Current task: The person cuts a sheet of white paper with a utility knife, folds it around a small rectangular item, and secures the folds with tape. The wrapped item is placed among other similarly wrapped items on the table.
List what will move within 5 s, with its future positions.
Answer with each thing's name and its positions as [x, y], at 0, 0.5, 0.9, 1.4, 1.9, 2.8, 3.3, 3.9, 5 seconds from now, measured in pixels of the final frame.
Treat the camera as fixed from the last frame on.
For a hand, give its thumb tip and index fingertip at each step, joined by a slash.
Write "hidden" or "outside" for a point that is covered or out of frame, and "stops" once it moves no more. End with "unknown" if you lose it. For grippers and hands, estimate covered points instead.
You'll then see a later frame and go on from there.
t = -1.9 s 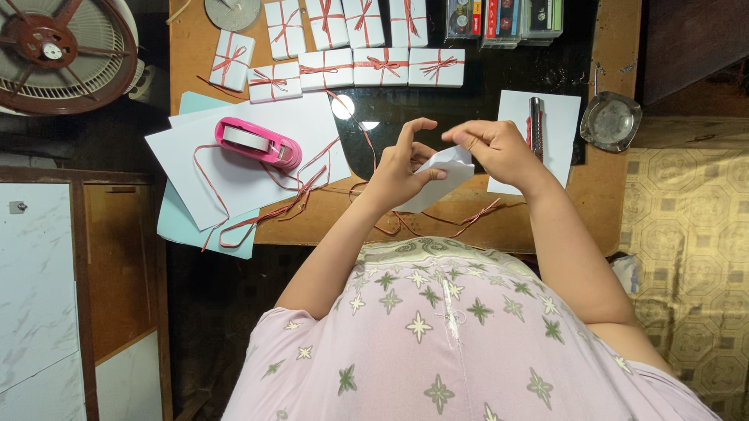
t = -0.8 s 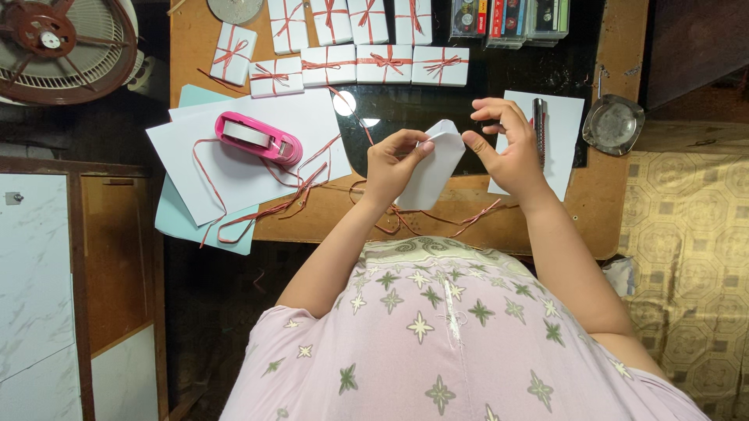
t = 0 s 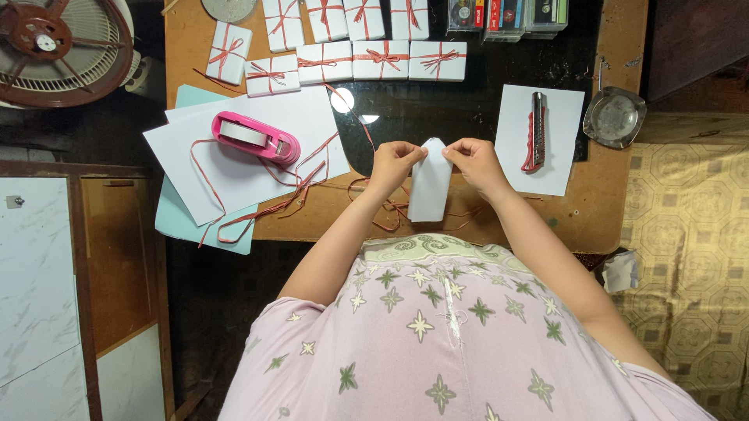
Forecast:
small rectangular item wrapped in plain white paper: [429, 182] [425, 182] [429, 184] [426, 185] [428, 180] [429, 173] [430, 177] [418, 173] [341, 188]
left hand: [424, 150]/[421, 153] [424, 152]/[420, 152] [426, 153]/[422, 154] [423, 156]/[416, 137] [425, 154]/[424, 153] [426, 140]/[427, 135] [420, 137]/[428, 141] [420, 159]/[415, 130] [329, 163]/[331, 168]
right hand: [445, 151]/[444, 155] [440, 153]/[441, 155] [439, 150]/[442, 153] [437, 158]/[441, 156] [439, 153]/[443, 151] [438, 153]/[437, 133] [439, 159]/[434, 147] [432, 160]/[426, 145] [362, 146]/[363, 135]

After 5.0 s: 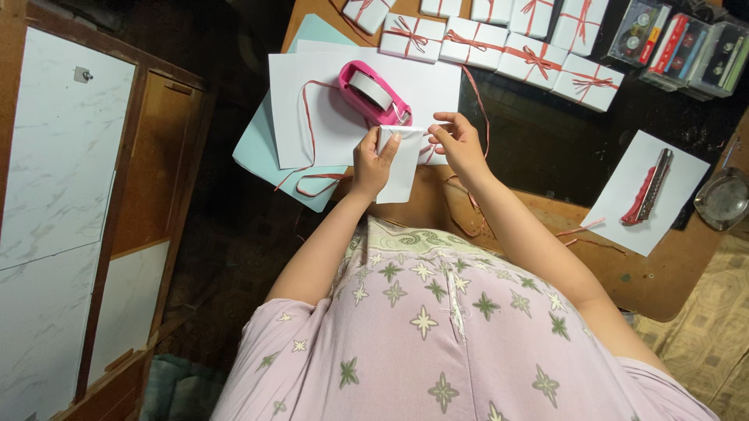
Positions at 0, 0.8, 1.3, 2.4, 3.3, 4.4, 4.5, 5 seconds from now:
small rectangular item wrapped in plain white paper: [399, 163] [383, 160] [384, 150] [385, 148] [386, 146] [424, 158] [439, 165] [525, 158]
left hand: [398, 134]/[393, 140] [382, 133]/[379, 137] [381, 125]/[387, 120] [381, 121]/[390, 114] [382, 118]/[390, 114] [423, 133]/[426, 129] [440, 141]/[441, 137] [489, 155]/[490, 144]
right hand: [432, 126]/[434, 115] [406, 111]/[412, 108] [407, 121]/[414, 114] [444, 107]/[442, 117] [419, 127]/[421, 128] [437, 136]/[452, 108] [449, 141]/[463, 111] [528, 154]/[544, 134]

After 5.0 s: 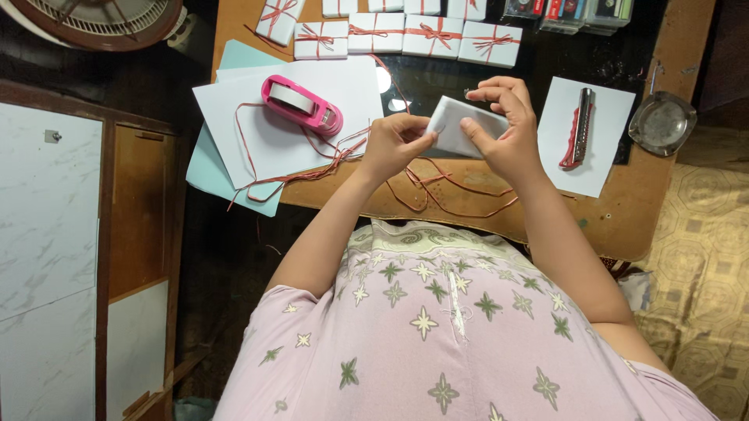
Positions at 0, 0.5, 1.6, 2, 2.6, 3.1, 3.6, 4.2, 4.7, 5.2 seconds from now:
small rectangular item wrapped in plain white paper: [467, 129] [482, 80] [486, 75] [483, 73] [474, 69] [490, 73] [491, 109] [450, 82] [477, 109] [470, 123]
left hand: [436, 134]/[436, 124] [452, 116]/[449, 99] [456, 116]/[455, 94] [449, 109]/[445, 95] [455, 112]/[451, 89] [461, 120]/[459, 96] [454, 121]/[458, 113] [419, 107]/[430, 109] [457, 106]/[449, 83] [456, 114]/[452, 85]
right hand: [464, 124]/[472, 101] [465, 120]/[462, 113] [463, 110]/[491, 77] [471, 105]/[464, 99] [463, 102]/[462, 102] [469, 104]/[482, 99] [472, 107]/[509, 61] [482, 114]/[542, 71] [492, 123]/[519, 82] [486, 137]/[501, 99]

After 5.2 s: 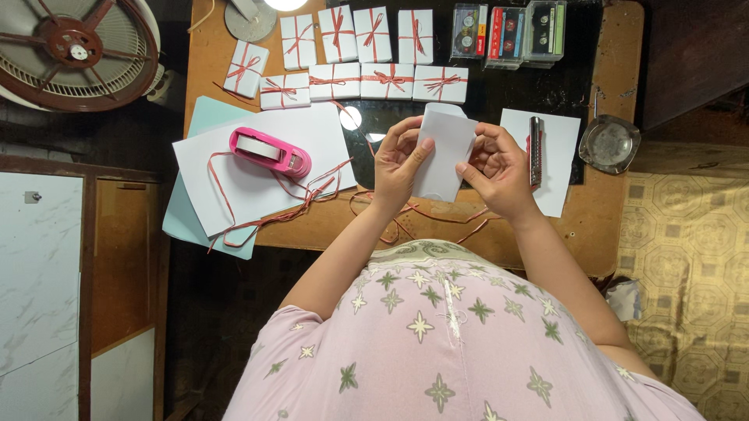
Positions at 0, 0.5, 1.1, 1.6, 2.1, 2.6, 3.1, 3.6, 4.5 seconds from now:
small rectangular item wrapped in plain white paper: [442, 153] [444, 166] [447, 164] [438, 174] [447, 169] [446, 166] [443, 171] [442, 181] [450, 170]
left hand: [428, 146]/[423, 121] [432, 146]/[437, 143] [441, 154]/[443, 147] [435, 149]/[442, 143] [444, 156]/[444, 148] [444, 155]/[445, 148] [445, 163]/[451, 154] [427, 176]/[439, 164] [448, 170]/[444, 153]
right hand: [458, 165]/[468, 130] [459, 173]/[464, 141] [462, 157]/[464, 151] [457, 161]/[459, 159] [464, 153]/[477, 141] [458, 159]/[465, 149] [460, 159]/[460, 158] [455, 167]/[456, 164] [467, 155]/[468, 153]

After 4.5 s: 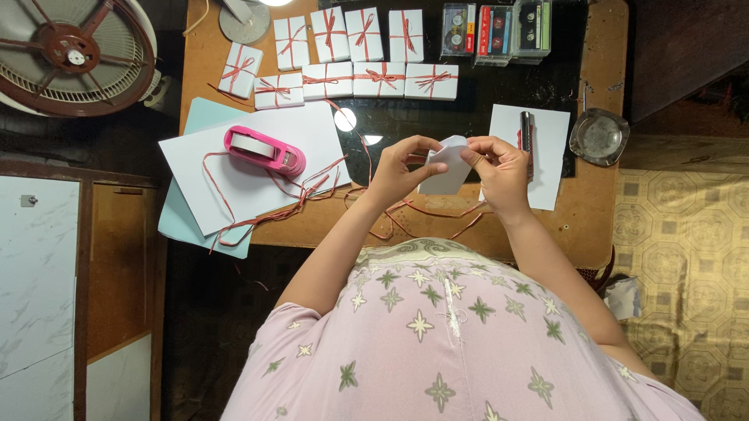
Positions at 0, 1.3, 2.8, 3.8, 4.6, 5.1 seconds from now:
small rectangular item wrapped in plain white paper: [446, 167] [439, 192] [432, 155] [431, 155] stops
left hand: [444, 167]/[439, 150] [441, 182]/[441, 170] [424, 152]/[419, 148] [424, 156]/[421, 147] [424, 150]/[429, 146] [428, 146]/[429, 138]
right hand: [462, 152]/[463, 150] [454, 157]/[453, 161] [443, 155]/[448, 148] [440, 156]/[447, 139] [441, 150]/[438, 147] [438, 150]/[436, 148]

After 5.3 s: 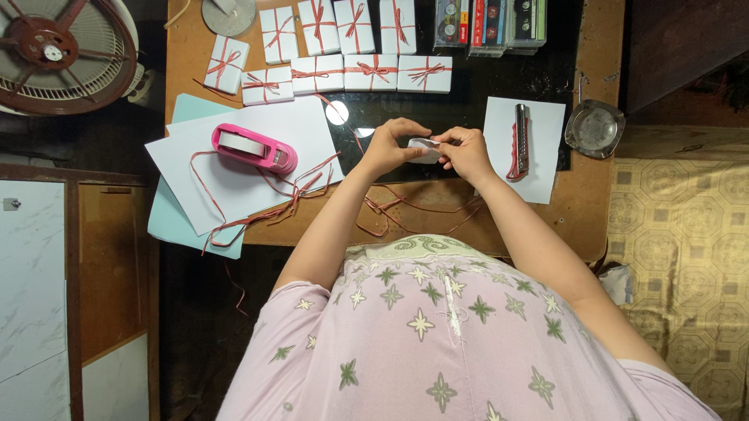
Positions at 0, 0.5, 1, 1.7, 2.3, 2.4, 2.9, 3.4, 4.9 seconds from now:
left hand: [425, 150]/[427, 132] [437, 137]/[436, 135] [417, 139]/[423, 136] [409, 149]/[419, 140] [422, 154]/[420, 142] [423, 156]/[423, 143] [419, 146]/[423, 142] [421, 140]/[424, 139] [417, 156]/[418, 147]
right hand: [436, 143]/[433, 141] [434, 147]/[434, 146] [439, 140]/[434, 138] [439, 161]/[430, 146] [439, 163]/[428, 150] [437, 162]/[428, 152] [426, 154]/[430, 148] [431, 142]/[431, 146] [427, 160]/[429, 153]

